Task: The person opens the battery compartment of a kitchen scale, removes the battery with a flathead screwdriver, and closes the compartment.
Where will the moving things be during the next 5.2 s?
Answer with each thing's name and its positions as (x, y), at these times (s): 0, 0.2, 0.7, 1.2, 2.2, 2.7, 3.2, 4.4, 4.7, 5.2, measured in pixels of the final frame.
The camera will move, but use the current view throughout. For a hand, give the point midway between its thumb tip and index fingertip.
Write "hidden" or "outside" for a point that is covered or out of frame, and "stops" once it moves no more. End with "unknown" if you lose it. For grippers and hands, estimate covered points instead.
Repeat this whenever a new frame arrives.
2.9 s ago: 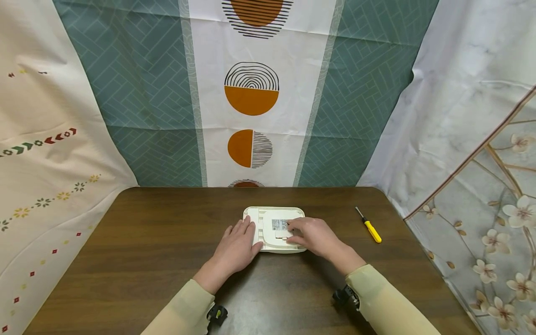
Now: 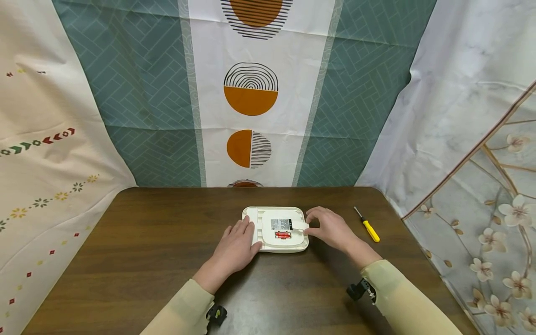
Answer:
small white battery cover: (301, 226) (306, 224) (318, 219) (329, 217) (337, 219) stops
right hand: (303, 229) (310, 227) (323, 223) (333, 221) (342, 222) (340, 222) (339, 221) (349, 214) (354, 215) (364, 224)

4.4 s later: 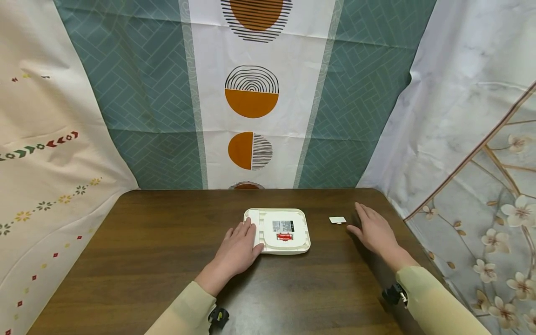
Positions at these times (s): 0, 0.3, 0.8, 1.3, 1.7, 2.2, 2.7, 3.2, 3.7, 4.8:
yellow-handled flathead screwdriver: hidden (364, 221) (364, 221) (368, 228) (368, 228) (368, 226) (366, 218) (354, 213) (336, 211) (315, 223)
right hand: (351, 215) (355, 217) (366, 225) (369, 233) (372, 236) (376, 234) (375, 226) (361, 218) (343, 217) (322, 224)

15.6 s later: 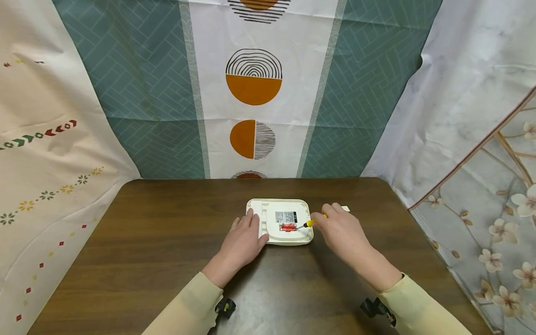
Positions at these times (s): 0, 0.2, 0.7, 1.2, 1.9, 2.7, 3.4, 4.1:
yellow-handled flathead screwdriver: (311, 222) (313, 222) (317, 221) (318, 222) (320, 226) (333, 215) (354, 210) (368, 212)
right hand: (314, 224) (315, 222) (320, 220) (321, 222) (325, 228) (336, 222) (356, 215) (372, 218)

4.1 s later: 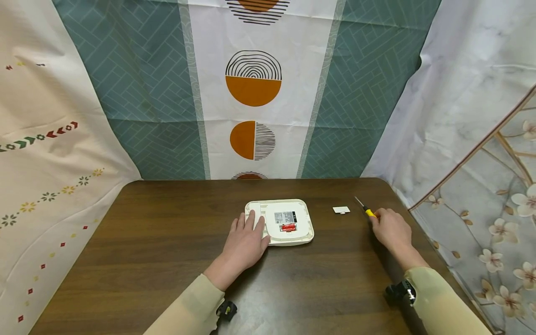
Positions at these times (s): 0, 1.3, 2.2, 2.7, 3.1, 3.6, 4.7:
right hand: (372, 218) (373, 218) (348, 208) (323, 213) (309, 216) (296, 222) (293, 227)

